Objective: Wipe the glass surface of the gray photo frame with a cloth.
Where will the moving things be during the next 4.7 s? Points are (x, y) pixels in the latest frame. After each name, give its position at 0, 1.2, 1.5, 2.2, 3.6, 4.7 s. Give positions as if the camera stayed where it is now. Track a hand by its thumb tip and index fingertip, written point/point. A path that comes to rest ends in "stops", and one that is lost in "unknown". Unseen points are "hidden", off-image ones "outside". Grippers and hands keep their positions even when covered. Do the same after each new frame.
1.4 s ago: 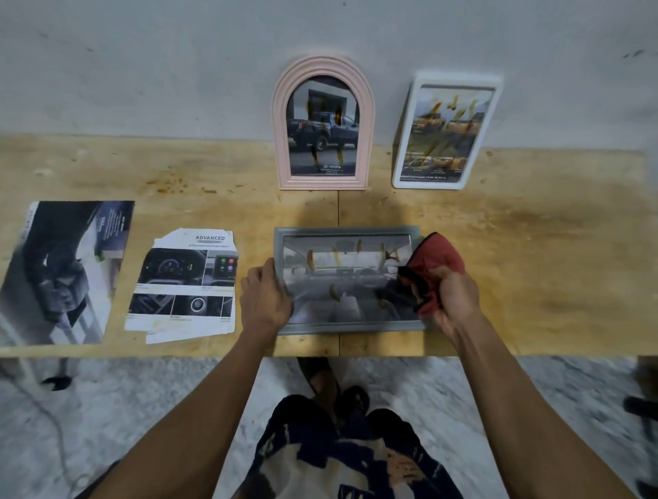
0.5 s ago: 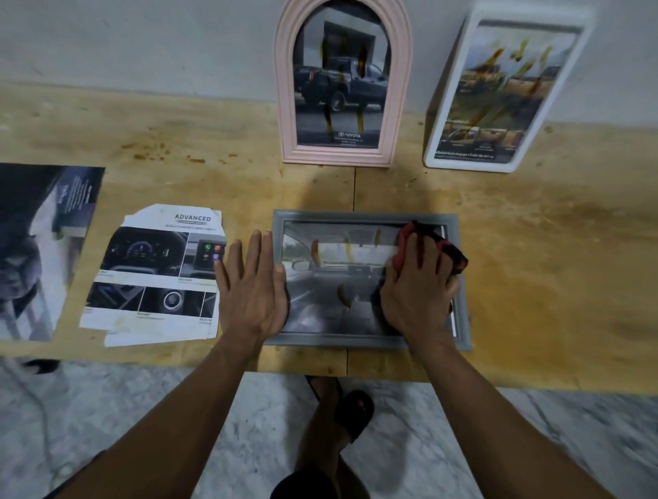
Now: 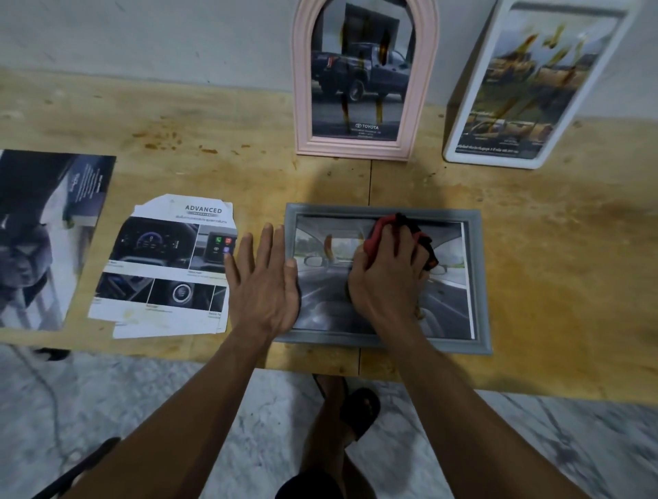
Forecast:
red cloth with black trim: (399, 242) (320, 305) (325, 317) (337, 266) (433, 231) (454, 238)
right hand: (366, 246)/(393, 220) (311, 338)/(300, 326) (329, 344)/(323, 337) (327, 294)/(320, 276) (429, 254)/(417, 231) (439, 253)/(443, 244)

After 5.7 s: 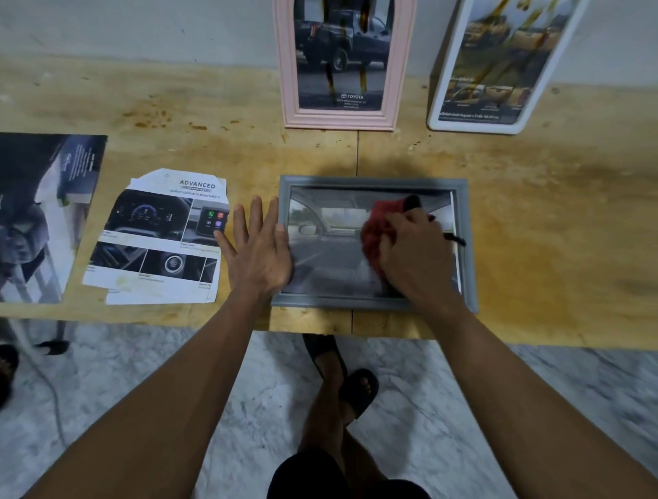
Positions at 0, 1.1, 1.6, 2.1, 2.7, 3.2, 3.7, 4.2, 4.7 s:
gray rectangular photo frame: (374, 243) (369, 241) (368, 241) (367, 241) (373, 242) (371, 246) (339, 243) (215, 171) (117, 55)
red cloth with black trim: (391, 228) (428, 282) (489, 253) (513, 254) (510, 271) stops
left hand: (279, 223)/(270, 197) (280, 222)/(271, 194) (281, 223)/(273, 196) (282, 222)/(272, 196) (285, 231)/(277, 235) (281, 224)/(283, 231) (166, 195)/(178, 250) (27, 147)/(36, 147) outside/(0, 22)
right hand: (390, 232)/(390, 220) (429, 291)/(430, 289) (505, 256)/(512, 242) (505, 282)/(516, 255) (463, 250)/(473, 239) (481, 243)/(477, 243) (483, 224)/(468, 215) (371, 149)/(361, 146) (232, 41)/(235, 41)

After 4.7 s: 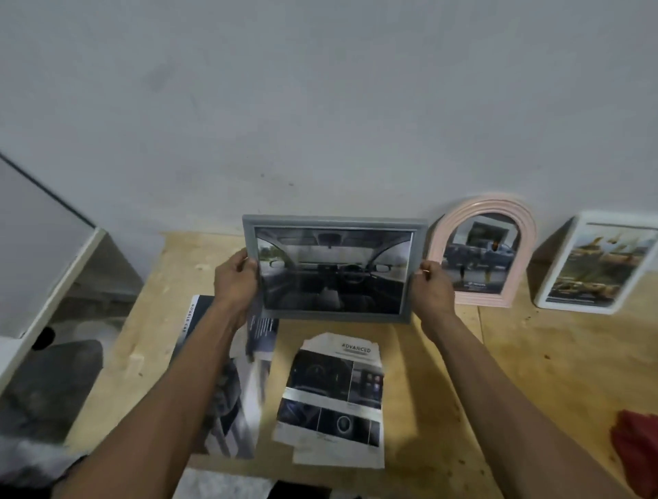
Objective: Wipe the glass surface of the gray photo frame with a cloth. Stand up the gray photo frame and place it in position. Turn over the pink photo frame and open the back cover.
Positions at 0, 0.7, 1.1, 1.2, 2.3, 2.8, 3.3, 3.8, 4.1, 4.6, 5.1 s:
gray rectangular photo frame: (333, 271) (339, 242) stops
pink arched photo frame: (481, 253) (481, 253) (481, 253) (481, 253) (473, 250) (477, 274) (491, 359) (503, 424) (510, 438) (491, 423) (477, 415)
brown arched back cover: hidden hidden hidden hidden hidden hidden hidden (537, 442) (547, 464) (525, 444) (513, 432)
truck picture with white back: (480, 254) (480, 254) (480, 254) (480, 254) (471, 253) (473, 274) (484, 354) hidden hidden hidden hidden
left hand: (255, 260)/(264, 251) (269, 225)/(279, 226) (269, 221)/(274, 224) (269, 222)/(271, 223) (444, 263)/(437, 257) (452, 279)/(452, 282) (451, 385)/(458, 385) (467, 407)/(459, 413) (471, 457)/(475, 453) (468, 448)/(451, 433) (460, 444)/(440, 427)
right hand: (420, 270)/(415, 264) (411, 248)/(411, 241) (411, 243)/(412, 242) (409, 243)/(412, 240) (539, 266)/(537, 255) (545, 273)/(531, 274) (590, 379)/(576, 368) outside/(610, 472) outside/(611, 485) (605, 485)/(592, 477) (576, 476)/(566, 456)

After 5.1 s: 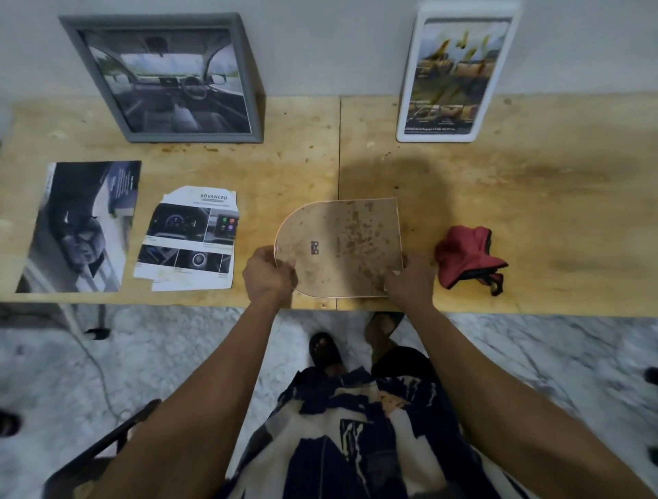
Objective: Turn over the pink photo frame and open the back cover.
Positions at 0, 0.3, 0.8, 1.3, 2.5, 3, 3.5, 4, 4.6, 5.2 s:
brown arched back cover: (340, 248) (338, 247) (334, 247) (334, 246) (294, 244) (313, 212) (324, 153) stops
truck picture with white back: hidden hidden hidden hidden (343, 266) (343, 266) (343, 266) (343, 266) (343, 266) (341, 246)
left hand: (292, 261)/(278, 251) (284, 256)/(278, 249) (290, 254)/(274, 252) (300, 232)/(276, 249) (248, 242)/(228, 240) (265, 211)/(249, 212) (288, 168)/(268, 153) (296, 169)/(274, 156) (293, 201)/(278, 194) (307, 253)/(290, 249)
right hand: (384, 274)/(387, 263) (377, 271)/(391, 253) (379, 269)/(397, 243) (378, 269)/(394, 243) (378, 272)/(386, 246) (370, 227)/(375, 205) (376, 161)/(377, 158) (364, 163)/(378, 155) (359, 204)/(373, 188) (363, 269)/(373, 243)

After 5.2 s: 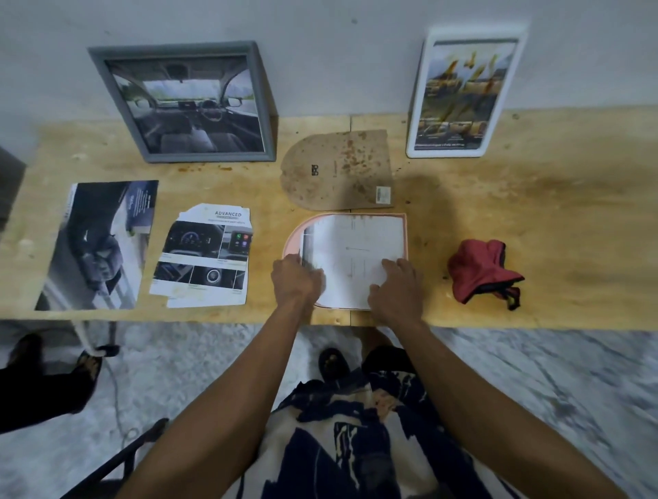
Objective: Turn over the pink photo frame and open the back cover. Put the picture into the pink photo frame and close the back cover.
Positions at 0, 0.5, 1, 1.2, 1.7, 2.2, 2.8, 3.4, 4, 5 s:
truck picture with white back: (353, 261) (352, 253) (302, 280) (285, 307) (246, 275) (107, 257) (107, 254) (97, 253) stops
arched 'Advanced' dashboard picture: (204, 252) (204, 252) (204, 252) (204, 252) (204, 252) (204, 252) (204, 252) (200, 251) (216, 253) (292, 290)
left hand: (321, 269)/(303, 265) (300, 267)/(299, 259) (233, 274)/(231, 263) (219, 306)/(216, 306) (194, 305)/(181, 296) (37, 269)/(21, 257) (56, 265)/(55, 257) (135, 250)/(141, 247) (163, 249)/(166, 245) (265, 318)/(261, 315)
right hand: (377, 284)/(387, 258) (383, 280)/(390, 255) (318, 246)/(319, 222) (310, 273)/(308, 271) (281, 275)/(273, 264) (127, 265)/(123, 254) (132, 251)/(128, 243) (204, 262)/(220, 248) (231, 260)/(248, 251) (324, 317)/(330, 291)

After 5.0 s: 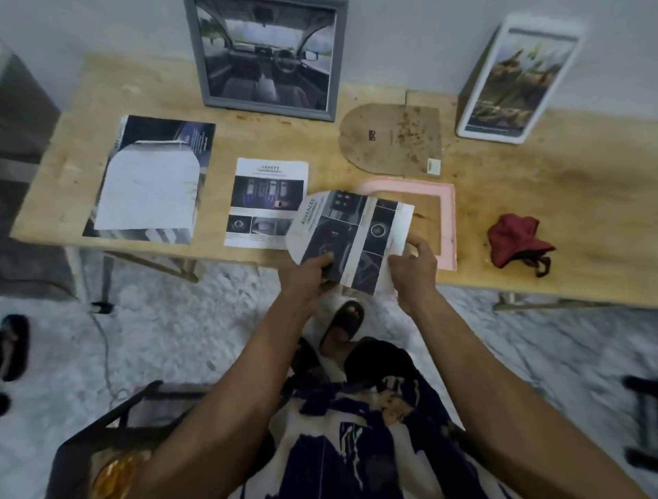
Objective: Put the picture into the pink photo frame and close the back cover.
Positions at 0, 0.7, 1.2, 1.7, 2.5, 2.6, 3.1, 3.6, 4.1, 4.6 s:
brown arched back cover: (392, 140) (392, 140) (392, 140) (392, 140) (391, 139) (390, 143) (390, 141) (393, 169) (414, 235) (428, 228)
arched 'Advanced' dashboard picture: (350, 241) (402, 229) (395, 226) (393, 225) (388, 240) stops
left hand: (335, 259)/(329, 256) (364, 227)/(358, 215) (360, 223)/(353, 213) (368, 240)/(361, 208) (372, 145)/(354, 153) (369, 143)/(354, 147) (369, 125)/(352, 123) (363, 158)/(345, 149) (374, 237)/(370, 236) (368, 219)/(354, 207)
right hand: (394, 260)/(400, 239) (452, 231)/(457, 219) (449, 231)/(446, 219) (430, 248)/(427, 223) (436, 155)/(442, 146) (429, 147)/(441, 140) (442, 143)/(448, 135) (443, 167)/(447, 165) (454, 229)/(481, 215) (470, 224)/(496, 213)

